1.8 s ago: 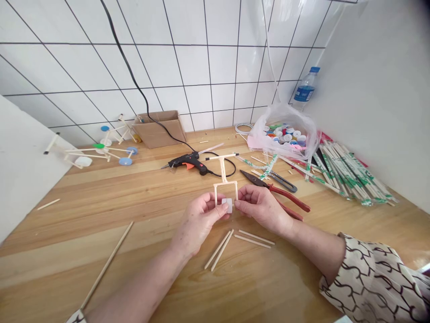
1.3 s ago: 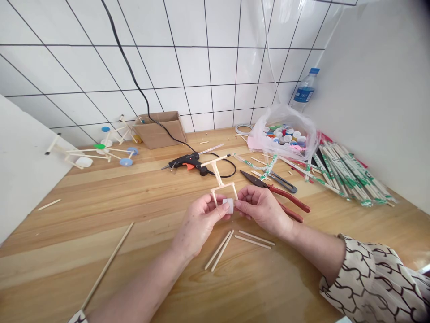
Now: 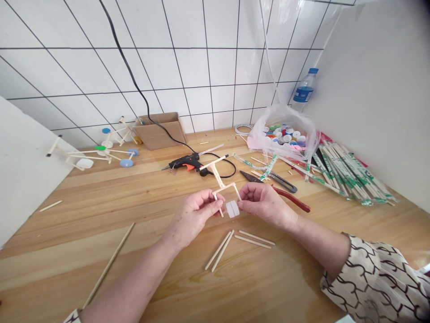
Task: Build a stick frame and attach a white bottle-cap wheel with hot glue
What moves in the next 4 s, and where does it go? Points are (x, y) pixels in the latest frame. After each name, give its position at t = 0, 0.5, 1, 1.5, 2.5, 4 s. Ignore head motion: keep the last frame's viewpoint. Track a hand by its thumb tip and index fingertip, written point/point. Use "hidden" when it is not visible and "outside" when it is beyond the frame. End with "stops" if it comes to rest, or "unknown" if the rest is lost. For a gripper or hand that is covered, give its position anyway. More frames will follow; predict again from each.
wooden stick fork frame with T handlebar: (220, 185) (221, 184) (222, 185) (222, 185) (218, 189) (206, 193)
white bottle-cap wheel on axle: (232, 209) (233, 210) (233, 211) (233, 211) (231, 222) (225, 227)
left hand: (225, 201)/(224, 205) (225, 201)/(225, 205) (226, 202)/(226, 205) (226, 202)/(226, 205) (220, 213)/(227, 185) (207, 224)/(223, 187)
right hand: (237, 206)/(240, 203) (236, 206)/(241, 204) (237, 207)/(243, 205) (238, 208)/(243, 205) (236, 218)/(238, 211) (233, 217)/(231, 215)

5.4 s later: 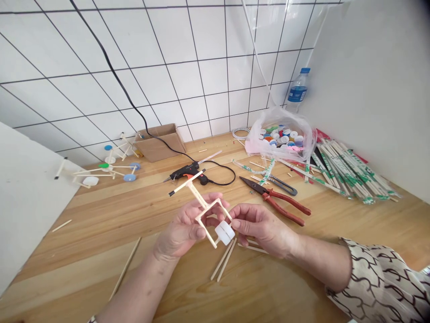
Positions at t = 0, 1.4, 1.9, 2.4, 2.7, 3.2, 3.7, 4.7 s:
white bottle-cap wheel on axle: (224, 232) (227, 225) (228, 223) (228, 219) stops
left hand: (208, 234)/(219, 197) (217, 226)/(220, 191) (222, 230)/(223, 194) (213, 223)/(215, 188) (212, 224)/(215, 190) (212, 226)/(215, 191) stops

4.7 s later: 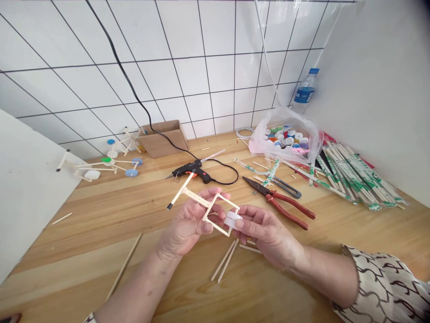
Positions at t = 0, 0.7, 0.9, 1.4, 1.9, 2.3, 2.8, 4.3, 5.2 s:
wooden stick fork frame with T handlebar: (206, 203) (205, 204) (205, 204) (205, 206) (205, 206) (205, 206) (205, 206) (196, 204) (173, 201)
white bottle-cap wheel on axle: (233, 220) (233, 220) (232, 221) (232, 220) (232, 221) (233, 221) (232, 221) (224, 224) (198, 226)
left hand: (217, 229)/(219, 191) (216, 229)/(220, 191) (216, 230)/(221, 192) (216, 230)/(221, 192) (216, 230)/(220, 193) (216, 231)/(220, 193) (215, 230)/(219, 193) (200, 232)/(210, 193) (173, 231)/(193, 190)
right hand: (236, 223)/(233, 218) (236, 224)/(232, 219) (235, 223)/(232, 219) (236, 224)/(232, 220) (235, 224)/(233, 219) (236, 224)/(230, 218) (235, 224)/(230, 220) (232, 248)/(228, 222) (246, 209)/(239, 197)

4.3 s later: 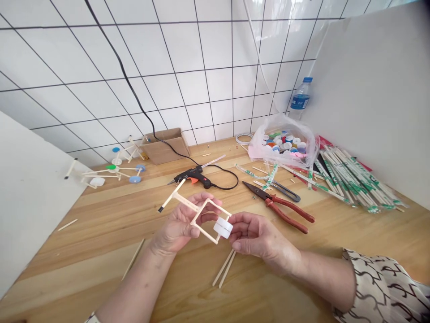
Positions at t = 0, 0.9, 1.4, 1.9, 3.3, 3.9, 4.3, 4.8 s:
wooden stick fork frame with T handlebar: (197, 209) (174, 206) (148, 201) (149, 202) (159, 205) (162, 206) stops
white bottle-cap wheel on axle: (223, 228) (199, 230) (175, 221) (175, 221) (183, 226) (185, 227) stops
black hot glue gun: (191, 175) (191, 175) (189, 175) hidden (246, 206) (241, 222) stops
left hand: (200, 236)/(210, 198) (174, 234)/(194, 195) (148, 226)/(169, 190) (147, 228)/(169, 190) (157, 230)/(178, 194) (162, 231)/(181, 195) (163, 231)/(174, 201) (163, 234)/(182, 197)
right hand: (231, 251)/(227, 226) (245, 213)/(238, 202) (197, 180)/(204, 176) unknown

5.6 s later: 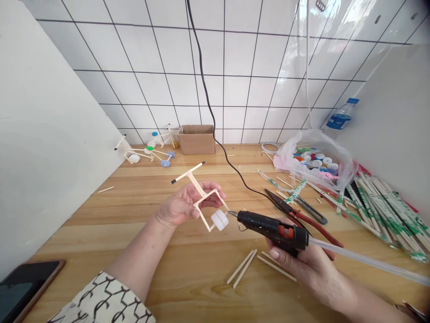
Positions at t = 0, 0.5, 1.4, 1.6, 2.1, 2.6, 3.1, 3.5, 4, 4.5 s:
white bottle-cap wheel on axle: (220, 220) (219, 219) (220, 218) (220, 219) (221, 220) (221, 220) (222, 216) (223, 208) (226, 207) (228, 209)
black hot glue gun: (276, 231) (277, 230) (277, 230) (276, 230) (275, 230) (274, 230) (282, 224) (274, 236) stops
left hand: (200, 219)/(218, 189) (199, 218)/(218, 188) (200, 217)/(217, 188) (200, 218)/(218, 188) (201, 218)/(219, 189) (201, 219)/(220, 189) (202, 215)/(219, 187) (206, 207)/(217, 181) (210, 208)/(220, 180) (213, 209)/(222, 182)
right hand: (269, 248)/(265, 242) (271, 249)/(266, 243) (271, 248)/(267, 243) (270, 249)/(266, 246) (270, 249)/(266, 243) (270, 247)/(267, 243) (272, 241)/(271, 239) (267, 253)/(264, 251) (267, 255)/(263, 249) (268, 259)/(261, 238)

